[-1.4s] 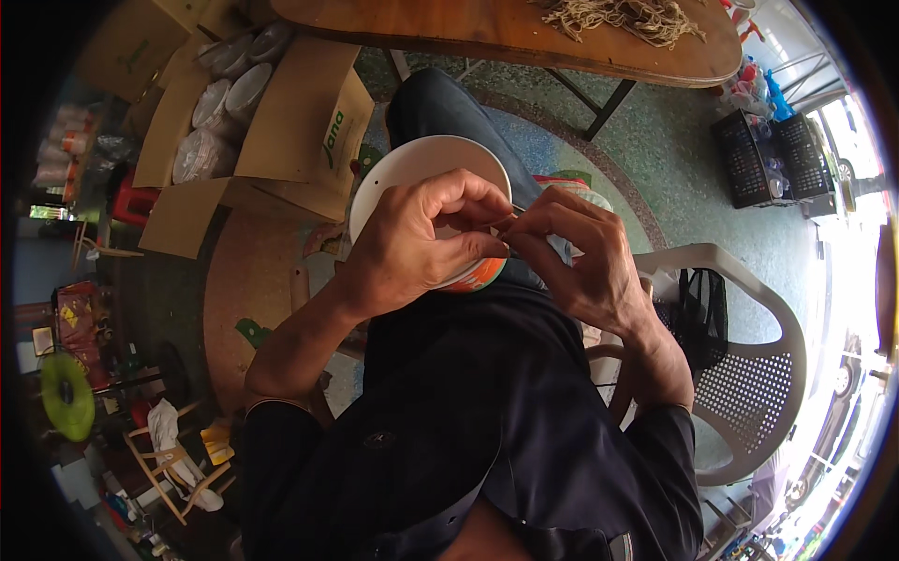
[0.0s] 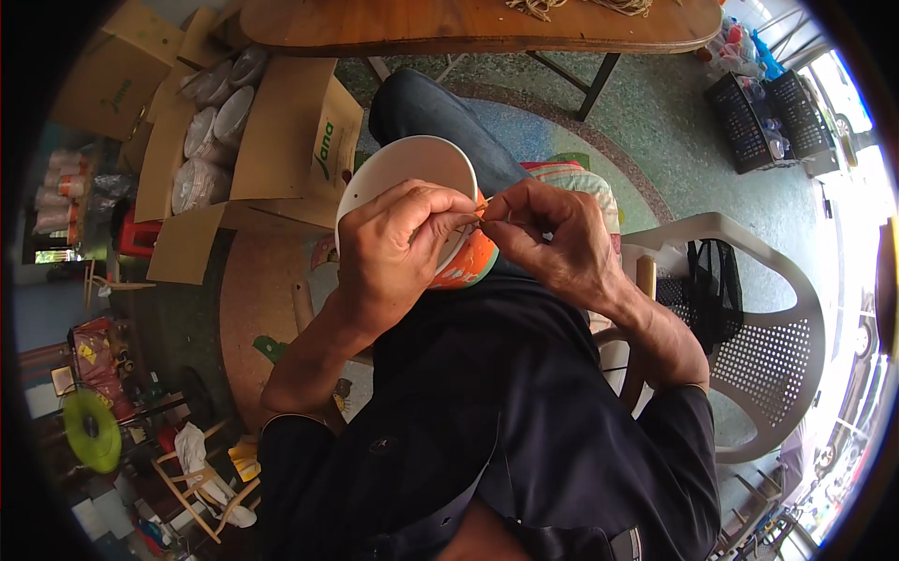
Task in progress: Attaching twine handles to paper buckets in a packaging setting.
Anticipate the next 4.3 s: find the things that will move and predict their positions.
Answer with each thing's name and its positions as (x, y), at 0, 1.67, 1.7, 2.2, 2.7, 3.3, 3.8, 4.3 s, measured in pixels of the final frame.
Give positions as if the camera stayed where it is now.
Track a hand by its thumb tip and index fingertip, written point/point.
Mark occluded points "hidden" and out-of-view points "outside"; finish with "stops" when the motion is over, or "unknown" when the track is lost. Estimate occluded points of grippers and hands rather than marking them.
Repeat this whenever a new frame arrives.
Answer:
orange Halloween paper bucket: (417, 212) (417, 213) (416, 213) (417, 212) (424, 212) (453, 194) (416, 253) (386, 200)
piece of tan twine: (479, 219) (484, 217) (484, 217) (495, 219) (516, 197) (514, 192) (424, 155) (408, 159)
left hand: (466, 208)/(463, 200) (468, 203)/(474, 212) (465, 201)/(472, 209) (473, 220)/(478, 214) (454, 224)/(451, 224) (439, 212)/(471, 191) (324, 152)/(355, 136) (457, 231)/(442, 183)
right hand: (492, 229)/(495, 220) (503, 223)/(507, 210) (506, 222)/(511, 209) (515, 226)/(518, 213) (575, 169)/(574, 162) (596, 103)/(595, 90) (485, 144)/(486, 163) (454, 181)/(454, 180)

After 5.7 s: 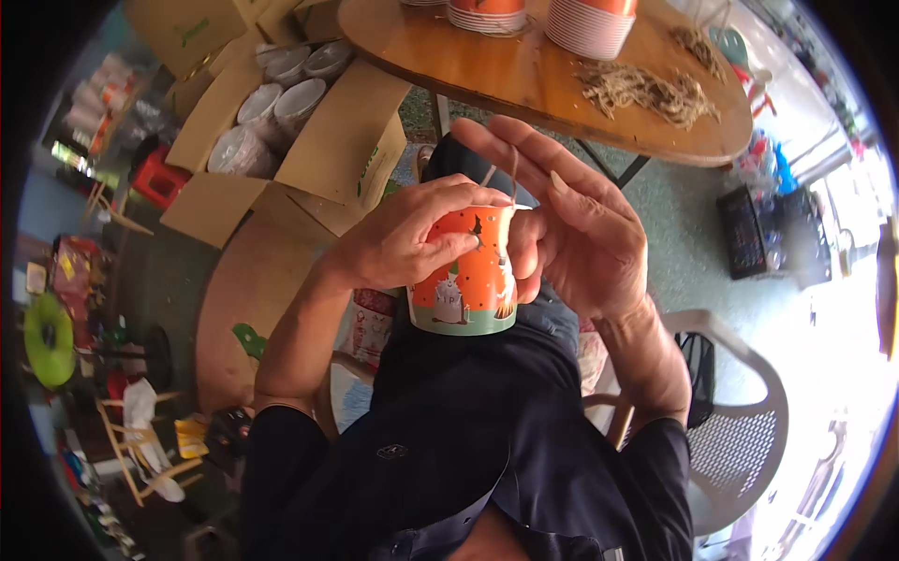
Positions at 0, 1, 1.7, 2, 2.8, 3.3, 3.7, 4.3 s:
orange Halloween paper bucket: (462, 269) (466, 274) (468, 286) (473, 284) (489, 266) (493, 252) stops
piece of tan twine: (511, 168) (541, 205) (514, 227) (510, 239) (522, 245) (521, 252) (519, 255) (515, 259)
left hand: (471, 236)/(512, 202) (489, 224)/(481, 233) (504, 243)/(493, 241) (499, 241)/(496, 239) (499, 251)/(496, 196) (506, 255)/(503, 207) (508, 264)/(508, 217) (513, 274)/(516, 228)
right hand: (565, 171)/(501, 123) (589, 181)/(576, 168) (516, 253)/(517, 237) (522, 251)/(522, 241) (535, 257)/(543, 248) (534, 263)/(540, 257) (534, 263)/(541, 261) (531, 266)/(540, 264)

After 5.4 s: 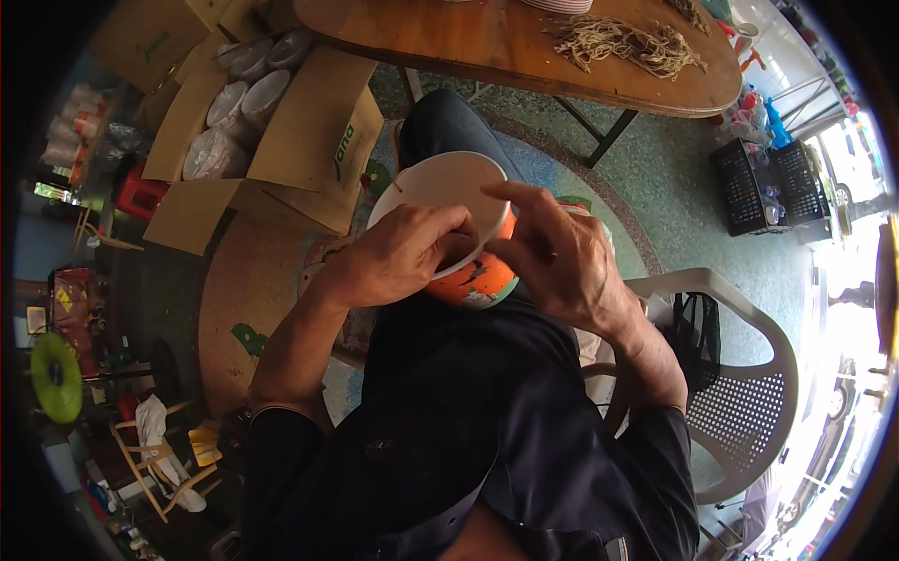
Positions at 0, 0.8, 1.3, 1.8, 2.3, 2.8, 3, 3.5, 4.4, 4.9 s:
orange Halloween paper bucket: (447, 229) (456, 241) (454, 236) (455, 221) (445, 231) (451, 227) (461, 239) stops
piece of tan twine: (475, 236) (495, 208) (489, 192) (527, 232) (513, 220) (502, 194) (515, 211) (490, 205) (502, 224) (498, 220)
left hand: (463, 234)/(467, 239) (506, 244)/(516, 195) (473, 205)/(478, 202) (516, 251)/(509, 257) (526, 245)/(509, 261) (514, 241)/(511, 243) (508, 239)/(510, 218) (517, 253)/(519, 235) (499, 250)/(495, 239) (486, 246)/(491, 239)
right hand: (500, 248)/(497, 212) (503, 221)/(499, 212) (505, 229)/(503, 214) (554, 232)/(552, 225) (546, 219)/(523, 209) (539, 251)/(537, 236) (529, 264)/(532, 247) (535, 252)/(535, 244) (516, 267)/(518, 257) (518, 266)/(523, 254)

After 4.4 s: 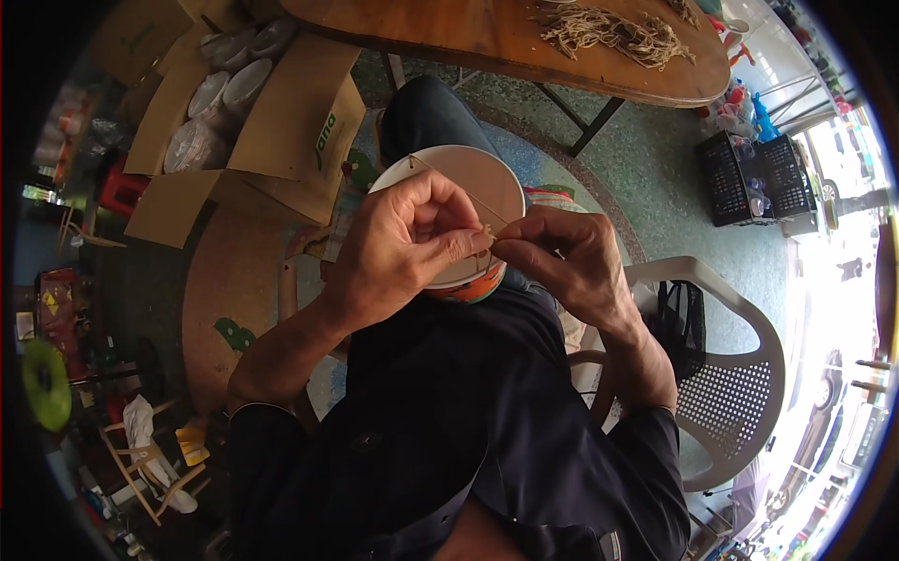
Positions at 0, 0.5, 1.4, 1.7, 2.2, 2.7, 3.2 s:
orange Halloween paper bucket: (448, 223) (442, 220) (441, 219) (442, 221) (442, 219) (439, 220) (477, 216)
piece of tan twine: (485, 208) (481, 204) (479, 203) (486, 206) (491, 201) (489, 196) (531, 190)
left hand: (482, 235)/(478, 223) (469, 230)/(474, 223) (489, 225)/(487, 228) (492, 235)/(490, 231) (480, 262)/(505, 247) (509, 255)/(496, 252) (480, 239)/(482, 235)
right hand: (500, 252)/(501, 242) (502, 250)/(507, 239) (501, 250)/(504, 231) (512, 243)/(511, 235) (524, 229)/(526, 225) (530, 215)/(519, 203) (576, 199)/(564, 179)

